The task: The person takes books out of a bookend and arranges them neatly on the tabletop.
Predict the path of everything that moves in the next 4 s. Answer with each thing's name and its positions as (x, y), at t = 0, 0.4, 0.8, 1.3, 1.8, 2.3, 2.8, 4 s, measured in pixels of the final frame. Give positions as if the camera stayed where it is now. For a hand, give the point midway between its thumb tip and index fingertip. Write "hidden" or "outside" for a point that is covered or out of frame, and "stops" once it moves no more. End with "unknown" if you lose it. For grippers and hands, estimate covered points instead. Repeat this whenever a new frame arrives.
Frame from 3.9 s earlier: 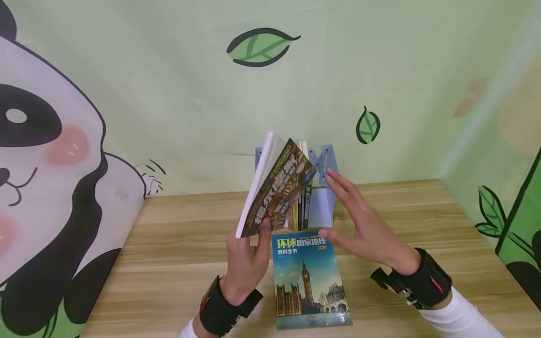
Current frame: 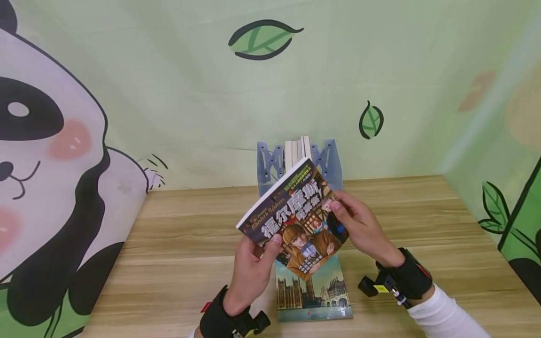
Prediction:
dark Sherlock Holmes paperback: (294, 218) (298, 210) (303, 205) (303, 208) (306, 215) (306, 222) (307, 230) (309, 240)
right hand: (320, 199) (327, 194) (333, 196) (332, 197) (332, 206) (333, 211) (333, 218) (332, 223)

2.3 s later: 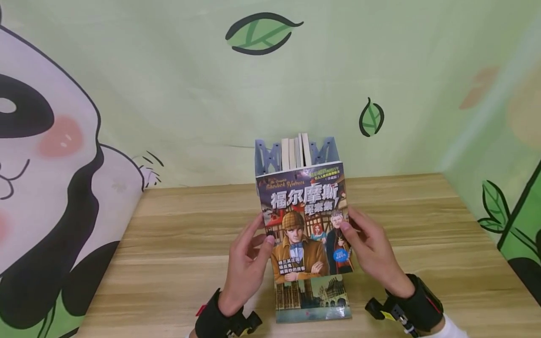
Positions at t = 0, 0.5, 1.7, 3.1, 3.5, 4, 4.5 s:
dark Sherlock Holmes paperback: (305, 223) (306, 230) (308, 240) (308, 256) (308, 257) (308, 259) (307, 261)
left hand: (266, 220) (267, 225) (269, 227) (272, 235) (273, 237) (273, 238) (273, 242)
right hand: (332, 211) (333, 218) (331, 222) (324, 234) (325, 235) (323, 238) (323, 240)

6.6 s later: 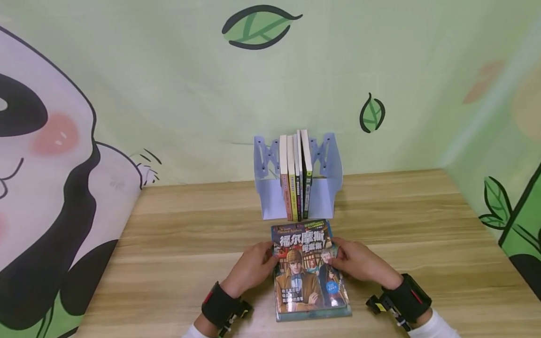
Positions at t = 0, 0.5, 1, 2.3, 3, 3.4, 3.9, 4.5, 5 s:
left hand: (273, 243) (272, 238) (273, 234) (277, 212) (275, 193) (275, 185) (276, 177) (277, 174) (279, 173)
right hand: (322, 242) (322, 235) (316, 237) (319, 228) (323, 222) stops

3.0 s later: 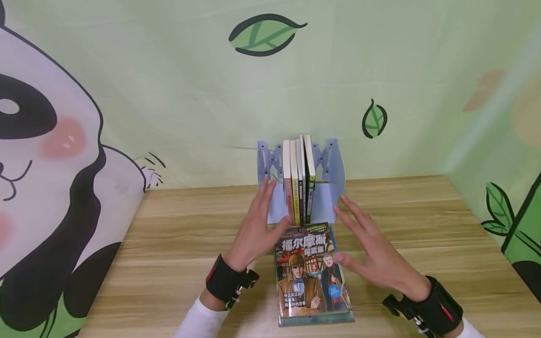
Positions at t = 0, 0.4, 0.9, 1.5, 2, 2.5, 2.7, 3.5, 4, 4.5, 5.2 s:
peach and white paperback with tree picture: (288, 182) (288, 182) (288, 182) (288, 182) (289, 182) (288, 181) (287, 180) (286, 180) (286, 179) (285, 174) (284, 168)
left hand: (278, 196) (278, 188) (279, 181) (280, 178) (282, 177) (283, 176) (283, 175) (283, 174) (282, 174) (280, 170) (279, 164)

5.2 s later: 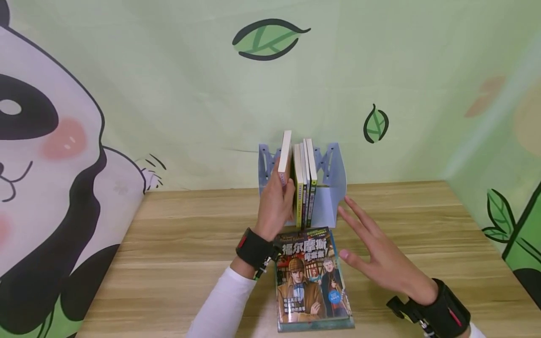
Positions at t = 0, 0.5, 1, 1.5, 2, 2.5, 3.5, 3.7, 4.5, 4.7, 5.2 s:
peach and white paperback with tree picture: (286, 172) (285, 167) (283, 162) (282, 156) (279, 151) (276, 145) (269, 150) (266, 154) (270, 174) (272, 178) (281, 191)
left hand: (281, 167) (281, 164) (279, 161) (276, 158) (272, 156) (267, 154) (254, 168) (253, 173) (253, 196) (255, 200) (264, 210)
right hand: (332, 225) (333, 222) (333, 219) (336, 211) (338, 207) (340, 204) (334, 197) (334, 198) (332, 199) stops

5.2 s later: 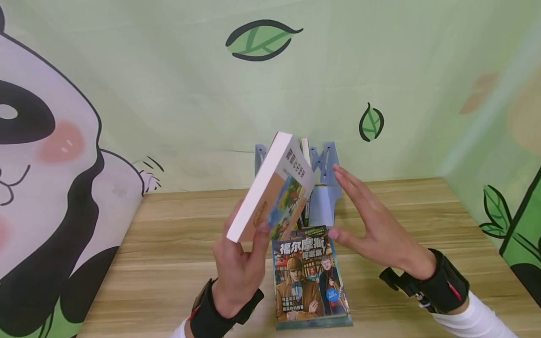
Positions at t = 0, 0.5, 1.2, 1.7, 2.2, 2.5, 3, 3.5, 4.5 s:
peach and white paperback with tree picture: (274, 190) (281, 204) (290, 217) (295, 226) (297, 232) (297, 232) (299, 235) (308, 228) (310, 226)
left hand: (257, 209) (262, 219) (271, 227) (274, 230) (271, 231) (271, 232) (272, 226) (284, 234) (278, 234)

